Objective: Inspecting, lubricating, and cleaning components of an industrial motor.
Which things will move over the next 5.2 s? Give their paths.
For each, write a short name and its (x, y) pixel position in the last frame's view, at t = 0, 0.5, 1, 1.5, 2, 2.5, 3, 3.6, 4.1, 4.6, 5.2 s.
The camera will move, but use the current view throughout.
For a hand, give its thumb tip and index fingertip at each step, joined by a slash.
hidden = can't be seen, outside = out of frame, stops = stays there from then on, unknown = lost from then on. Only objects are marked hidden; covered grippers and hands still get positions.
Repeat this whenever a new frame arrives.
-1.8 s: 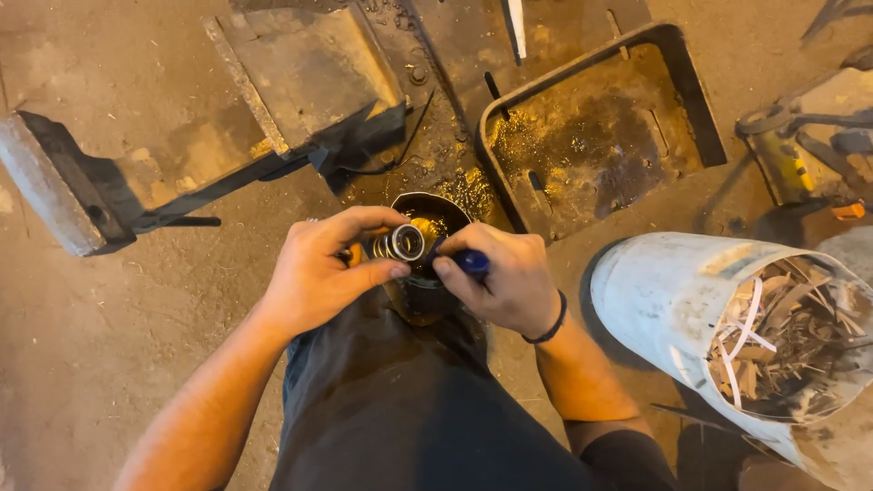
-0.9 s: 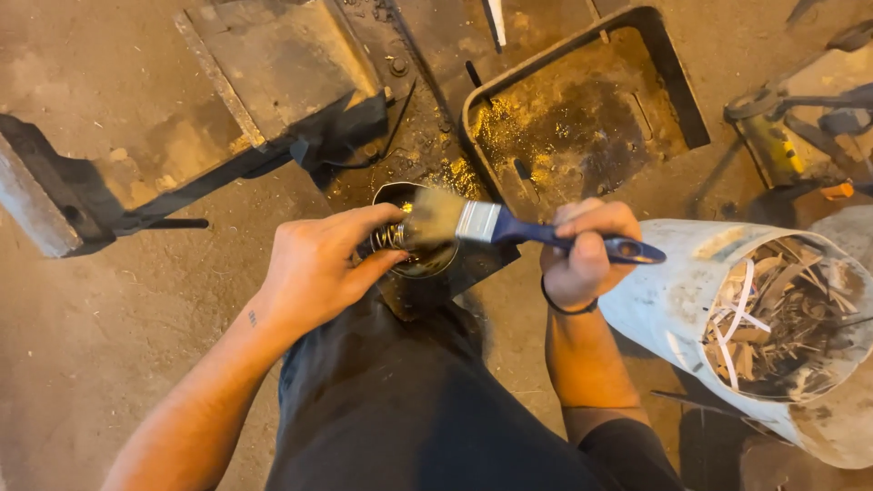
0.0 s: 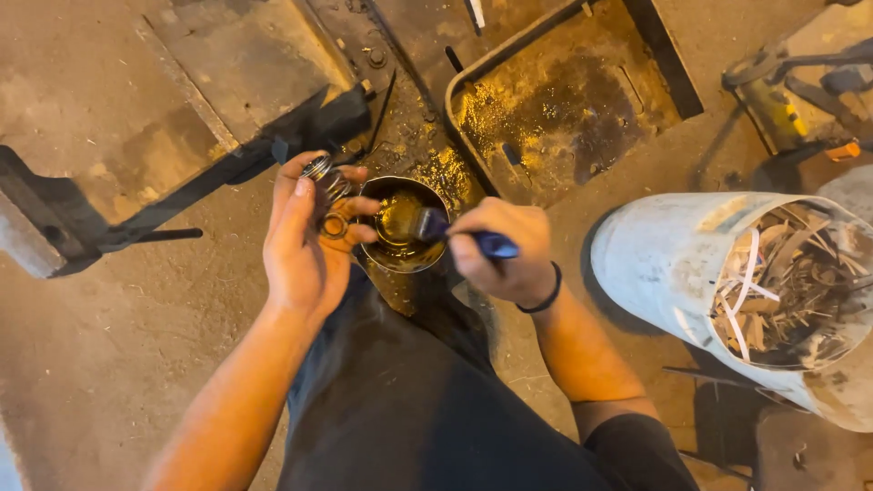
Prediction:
blue-handled paintbrush: (450, 230) (447, 231) (474, 258) (453, 266) (466, 267) (471, 293) (460, 279) (442, 256) hidden hidden (418, 251)
metal spring seal: (327, 177) (323, 190) (326, 190) (331, 190) (333, 193) (327, 186) (327, 188) (304, 186) (346, 204) (333, 196) (312, 197)
small metal ring: (333, 225) (340, 222) (356, 221) (354, 220) (352, 220) (350, 220) (349, 224) (335, 219) (361, 237) (359, 244) (336, 229)
left hand: (307, 184)/(319, 156) (308, 187)/(324, 157) (289, 182)/(330, 159) (292, 185)/(334, 162) (298, 185)/(339, 163) (290, 181)/(331, 157) (291, 183)/(331, 158) (268, 181)/(313, 154) (305, 196)/(354, 175) (295, 192)/(346, 170) (270, 192)/(314, 159)
right hand: (454, 237)/(456, 238) (457, 218)/(457, 228) (515, 284)/(510, 271) (488, 309)/(487, 291) (497, 307)/(492, 287) (494, 334)/(492, 310) (495, 318)/(490, 299) (452, 275)/(457, 267) (376, 257)/(378, 232) (367, 242)/(375, 229) (413, 289)/(423, 214)

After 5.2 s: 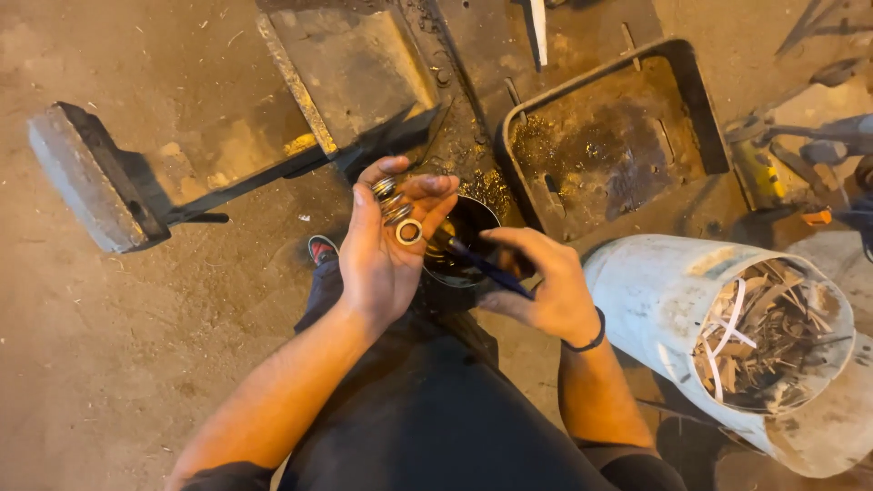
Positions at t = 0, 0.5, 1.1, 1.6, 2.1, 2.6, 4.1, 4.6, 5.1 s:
blue-handled paintbrush: (477, 262) (475, 250) (530, 263) (543, 284) (507, 271) (484, 254) hidden hidden hidden
metal spring seal: (390, 199) (388, 205) (414, 206) (414, 196) (370, 217) (330, 236) outside outside outside
small metal ring: (408, 232) (405, 236) (416, 232) (425, 229) hidden hidden hidden hidden hidden
left hand: (353, 189)/(397, 163) (354, 194)/(396, 168) (380, 191)/(420, 172) (385, 189)/(424, 170) (427, 177)/(447, 173) (358, 247)/(349, 217) outside outside outside
right hand: (471, 297)/(487, 228) (464, 252)/(474, 238) (605, 275)/(591, 268) (588, 315)/(581, 300) (525, 281)/(531, 276) (561, 304)/(581, 311) outside outside outside

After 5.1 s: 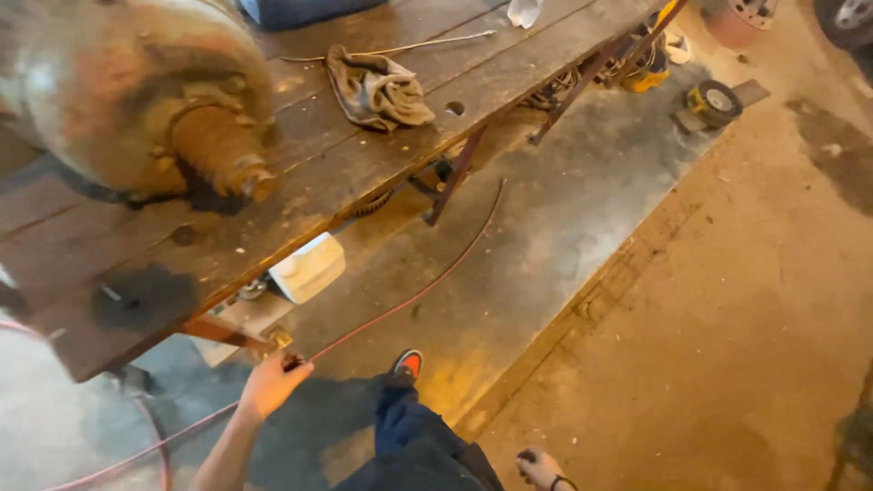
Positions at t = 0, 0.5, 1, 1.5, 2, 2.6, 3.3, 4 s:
metal spring seal: (291, 361) (359, 181) (352, 129) (363, 139) (306, 91) (401, 72) (403, 63) (403, 63)
dirty gray-brown rag: (378, 91) (378, 91) (378, 91) (374, 99) (371, 57) (378, 77) stops
left hand: (308, 374)/(299, 376) (369, 186)/(365, 177) (364, 133)/(354, 119) (372, 143)/(364, 130) (324, 92)/(310, 75) (414, 73)/(403, 62) (400, 75)/(385, 57) (379, 98)/(378, 87)
right hand: (514, 466)/(514, 465) (479, 281)/(478, 282) (444, 139)/(443, 129) (401, 88)/(390, 77) outside (465, 18)/(459, 4) (502, 109)/(499, 107) (439, 66)/(437, 60)

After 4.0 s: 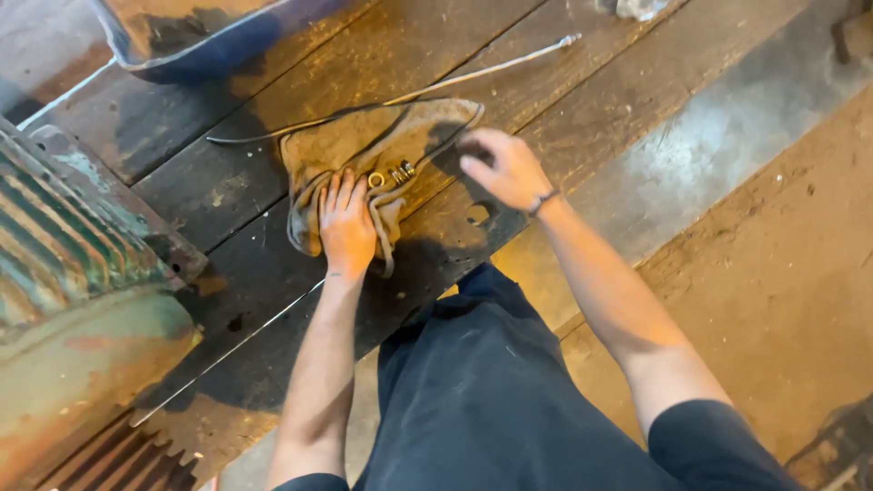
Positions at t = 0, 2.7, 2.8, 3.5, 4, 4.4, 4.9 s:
long metal air wand: (398, 100) hidden hidden hidden (582, 381) (587, 377) (666, 368)
red air hose: hidden (501, 287) (517, 277) (696, 314) (680, 348) (690, 375) (803, 379)
right hand: (466, 161)/(464, 142) (508, 242)/(509, 245) (524, 241)/(526, 243) (763, 326)/(760, 317) (821, 345)/(806, 319) (839, 359)/(811, 338) (818, 398)/(781, 370)

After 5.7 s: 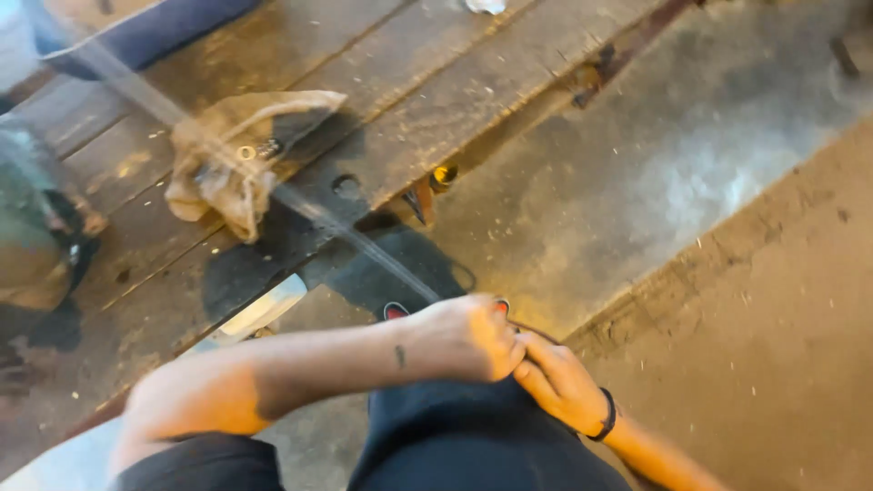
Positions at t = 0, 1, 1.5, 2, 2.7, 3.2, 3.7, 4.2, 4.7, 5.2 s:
metal spring seal: (270, 147) hidden hidden hidden (289, 145) (286, 142) (283, 139) hidden hidden hidden
long metal air wand: (286, 195) (412, 290) (414, 282) (399, 284) (394, 293) (392, 286) (405, 298) (420, 297) (415, 301) (377, 297)
red air hose: (535, 331) (382, 305) (383, 305) (381, 299) (380, 299) (382, 297) (386, 298) (389, 298) (389, 296) (379, 296)
left hand: (515, 344)/(497, 356) (282, 128)/(287, 135) (271, 128)/(288, 133) (271, 123)/(287, 140) (292, 135)/(287, 139) (261, 115)/(269, 128) (285, 126)/(276, 134) (295, 151)/(283, 150) (288, 154)/(277, 150) (247, 123)/(256, 132)
right hand: (516, 368)/(514, 370) (525, 441)/(523, 453) (531, 441)/(529, 450) (517, 438)/(515, 451) (508, 440)/(506, 454) (508, 439)/(508, 453) (525, 450)/(526, 463) (538, 457)/(537, 473) (535, 457)/(536, 470) (517, 442)/(516, 455)

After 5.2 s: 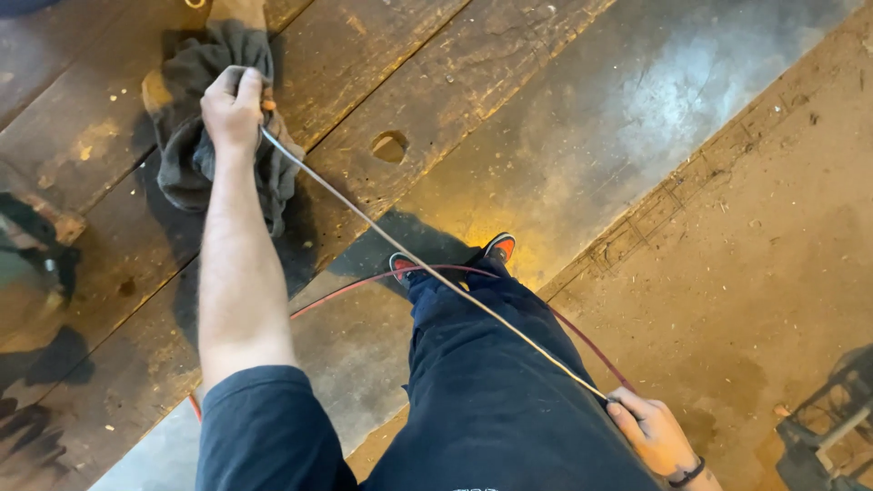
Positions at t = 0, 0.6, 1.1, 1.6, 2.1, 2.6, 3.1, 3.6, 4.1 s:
metal spring seal: hidden (232, 84) (239, 93) (232, 87) (225, 81) (227, 99) (209, 90) (231, 89) (231, 107)
long metal air wand: (427, 269) (422, 262) (420, 258) (418, 250) (416, 250) (416, 249) (418, 252) (415, 247) (420, 241)
left hand: (251, 72)/(263, 83) (246, 91)/(243, 84) (226, 68)/(238, 85) (237, 75)/(234, 75) (232, 82)/(229, 65) (214, 85)/(230, 74) (225, 70)/(220, 75) (218, 71)/(220, 72) (191, 70)/(234, 94)
right hand: (610, 402)/(607, 412) (604, 395)/(601, 404) (603, 400)/(603, 408) (602, 394)/(600, 403) (599, 390)/(599, 400) (599, 388)/(597, 397) (598, 388)/(597, 397) (597, 387)/(595, 395) (602, 392)/(603, 403)

